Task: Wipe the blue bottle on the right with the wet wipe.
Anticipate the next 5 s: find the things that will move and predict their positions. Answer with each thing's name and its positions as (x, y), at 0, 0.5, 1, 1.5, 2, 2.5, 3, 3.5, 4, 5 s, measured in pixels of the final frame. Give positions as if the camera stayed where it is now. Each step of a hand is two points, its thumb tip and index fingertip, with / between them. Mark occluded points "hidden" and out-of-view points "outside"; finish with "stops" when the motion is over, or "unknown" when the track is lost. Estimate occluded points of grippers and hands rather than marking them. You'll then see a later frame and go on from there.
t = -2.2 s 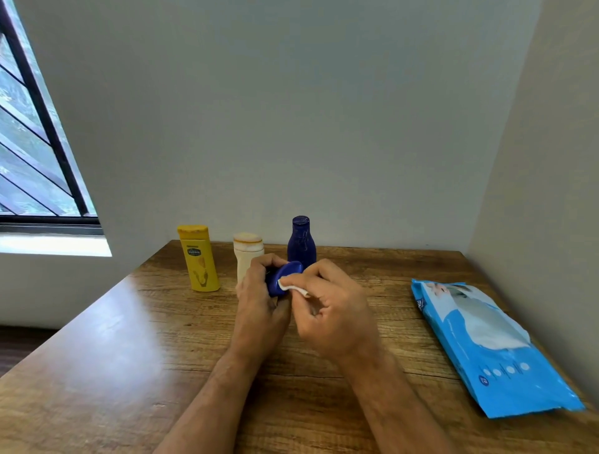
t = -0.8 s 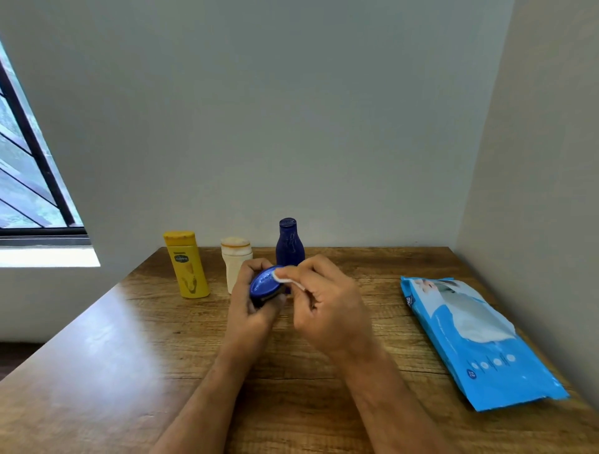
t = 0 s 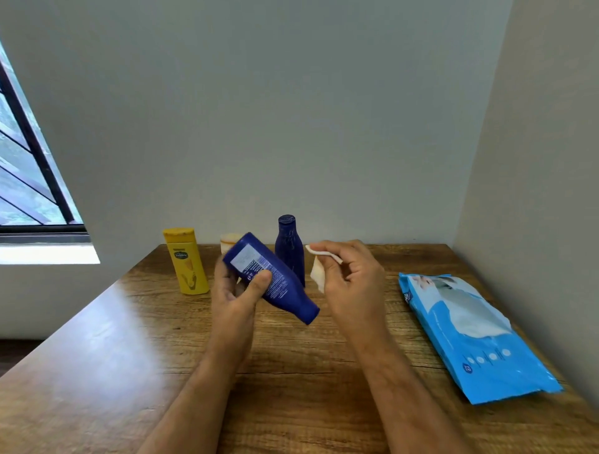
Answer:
blue bottle with label: (270, 278) (294, 283) (276, 293) (263, 290) (260, 290) (258, 284) (256, 284) (256, 276) (266, 270) (282, 297)
white wet wipe: (319, 265) (314, 263) (304, 261) (286, 274) (282, 277) (291, 273) (283, 276) (287, 273) (288, 266) (327, 257)
left hand: (272, 273)/(249, 245) (286, 301)/(289, 257) (296, 305)/(296, 282) (280, 300)/(277, 277) (274, 300)/(273, 280) (272, 297)/(270, 279) (269, 300)/(264, 275) (264, 296)/(253, 263) (287, 286)/(262, 257) (286, 287)/(296, 269)
right hand: (323, 255)/(313, 243) (314, 258)/(307, 247) (308, 256)/(307, 241) (290, 278)/(282, 269) (288, 274)/(278, 268) (302, 263)/(295, 255) (283, 275)/(275, 268) (285, 265)/(280, 256) (296, 257)/(294, 245) (338, 251)/(340, 242)

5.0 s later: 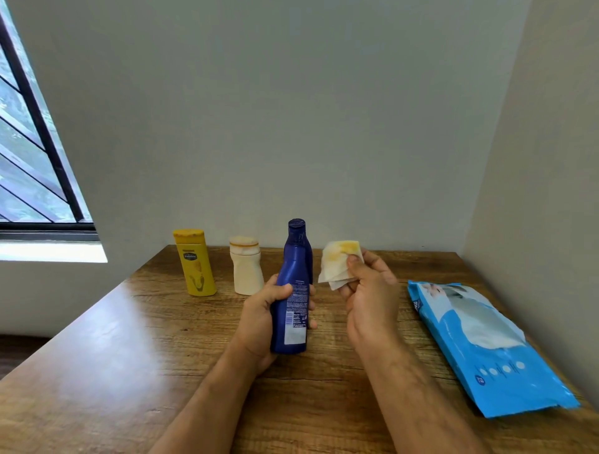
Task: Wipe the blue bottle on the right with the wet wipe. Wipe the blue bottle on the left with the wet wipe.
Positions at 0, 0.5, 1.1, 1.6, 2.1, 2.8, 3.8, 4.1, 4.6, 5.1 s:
blue bottle with label: (292, 301) (302, 291) (327, 287) (354, 268) (360, 259) stops
plain blue bottle: (299, 234) (299, 234) (299, 234) (299, 234) (299, 234) (323, 242) (306, 303) (301, 305) (279, 308) (282, 316)
white wet wipe: (338, 262) (342, 264) (369, 265) (394, 267) (393, 268) (401, 261) (316, 283) (316, 283) (324, 279) (301, 294)
left hand: (296, 292)/(305, 273) (292, 291)/(299, 265) (328, 309)/(322, 278) (353, 287)/(350, 269) (364, 286)/(353, 262) (330, 250)/(276, 222) (278, 268)/(261, 248) (286, 271)/(291, 264) (263, 267)/(284, 269) (279, 267)/(292, 267)
right hand: (349, 256)/(352, 247) (353, 257)/(355, 247) (380, 257)/(383, 250) (408, 259)/(412, 253) (409, 261)/(410, 254) (413, 256)/(413, 247) (323, 277)/(323, 269) (324, 276)/(323, 267) (327, 267)/(336, 255) (299, 294)/(286, 281)

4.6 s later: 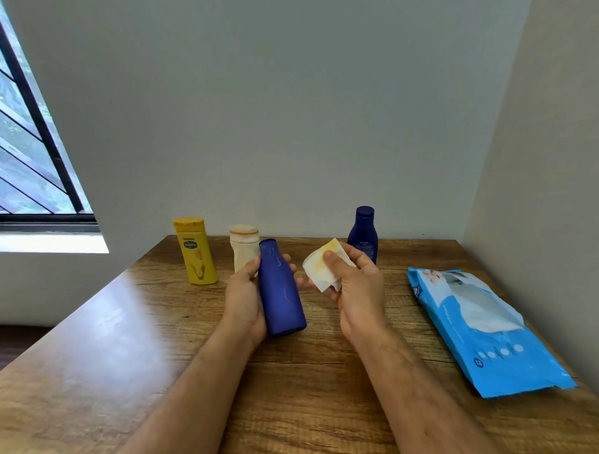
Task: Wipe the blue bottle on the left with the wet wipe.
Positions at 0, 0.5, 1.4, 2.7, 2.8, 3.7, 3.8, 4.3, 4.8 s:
plain blue bottle: (279, 290) (286, 296) (268, 274) (274, 264) (281, 266) (290, 269) (281, 264) (296, 272) (295, 272)
white wet wipe: (324, 265) (301, 280) (298, 301) (305, 297) (309, 282) (312, 262) (300, 281) (313, 263) (314, 261)
left hand: (264, 254)/(284, 256) (280, 253)/(292, 254) (251, 245)/(261, 247) (272, 255)/(274, 234) (282, 258)/(283, 237) (283, 255)/(290, 237) (273, 254)/(279, 235) (289, 261)/(294, 239) (282, 258)/(295, 239)
right hand: (327, 253)/(336, 241) (300, 279)/(286, 267) (288, 302)/(280, 295) (292, 296)/(287, 292) (298, 280)/(294, 275) (312, 264)/(306, 252) (304, 282)/(293, 273) (312, 262)/(307, 253) (311, 259)/(310, 251)

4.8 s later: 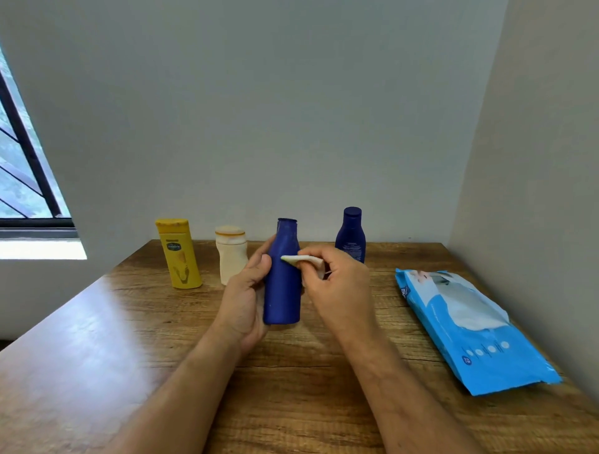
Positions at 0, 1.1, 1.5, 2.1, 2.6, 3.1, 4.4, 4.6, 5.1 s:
plain blue bottle: (283, 274) (277, 280) (268, 274) (284, 285) (275, 278) (275, 273) (268, 272) (282, 280) (279, 281)
white wet wipe: (301, 260) (286, 275) (275, 288) (309, 247) (284, 265) (276, 276) (281, 289) (295, 266) (280, 278)
left hand: (269, 258)/(283, 239) (267, 261)/(281, 243) (259, 257)/(272, 239) (288, 270)/(295, 247) (277, 259)/(286, 236) (265, 253)/(279, 234) (247, 247)/(272, 254) (268, 254)/(296, 261) (267, 251)/(295, 263)
right hand: (299, 258)/(297, 251) (283, 273)/(281, 271) (276, 290)/(271, 287) (309, 247)/(303, 234) (281, 266)/(277, 257) (269, 278)/(266, 270) (279, 293)/(272, 292) (289, 263)/(287, 264) (277, 278)/(267, 274)

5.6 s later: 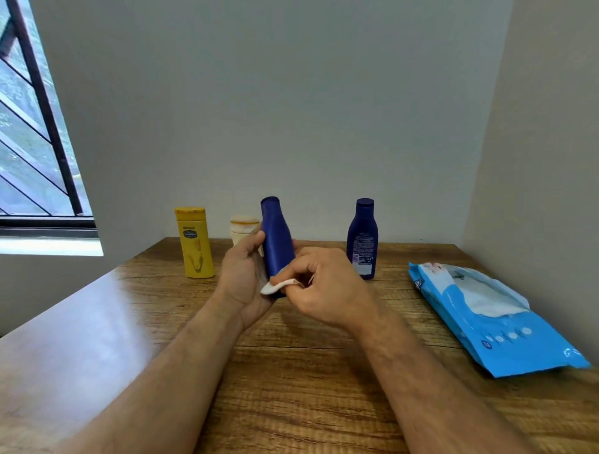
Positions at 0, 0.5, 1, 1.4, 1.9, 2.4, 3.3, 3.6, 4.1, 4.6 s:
plain blue bottle: (277, 247) (284, 256) (284, 261) (294, 269) (290, 257) (299, 258) (292, 245) (296, 245) (299, 255) (297, 252)
white wet wipe: (279, 286) (279, 273) (286, 270) (312, 243) (322, 233) (329, 231) (315, 223) (316, 221) (326, 218) (326, 220)
left hand: (267, 232)/(285, 228) (278, 235)/(300, 241) (279, 239)/(299, 245) (292, 242)/(311, 249) (293, 242)/(301, 221) (315, 261)/(300, 213) (318, 256)/(291, 212) (301, 246)/(295, 206) (320, 248)/(297, 226) (324, 263)/(280, 227)
right hand: (278, 285)/(268, 276) (281, 276)/(271, 267) (283, 275)/(276, 268) (301, 238)/(298, 238) (319, 229)/(313, 223) (325, 221)/(325, 214) (317, 226)/(314, 212) (316, 224)/(314, 209) (326, 218)/(324, 216) (327, 217)/(324, 215)

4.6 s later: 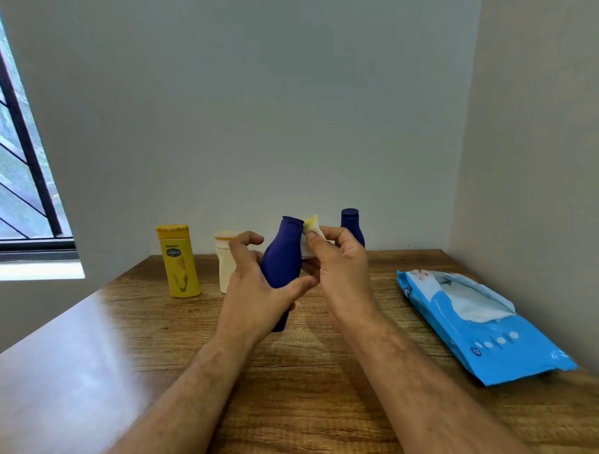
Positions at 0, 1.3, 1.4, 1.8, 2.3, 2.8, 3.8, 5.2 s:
plain blue bottle: (283, 267) (287, 282) (287, 280) (297, 283) (282, 285) (260, 267) (240, 255) (284, 274)
white wet wipe: (311, 232) (323, 238) (323, 237) (316, 246) (281, 259) (259, 289) (260, 279) (300, 251)
left hand: (311, 276)/(264, 241) (283, 259)/(296, 240) (280, 256)/(278, 231) (282, 257)/(297, 249) (271, 251)/(281, 243) (248, 248)/(254, 227) (230, 231)/(231, 214) (260, 280)/(283, 247)
right hand: (311, 229)/(308, 227) (323, 236)/(319, 231) (325, 234)/(322, 230) (314, 239)/(315, 243) (286, 257)/(289, 258) (274, 285)/(256, 280) (270, 282)/(258, 275) (310, 253)/(300, 238)

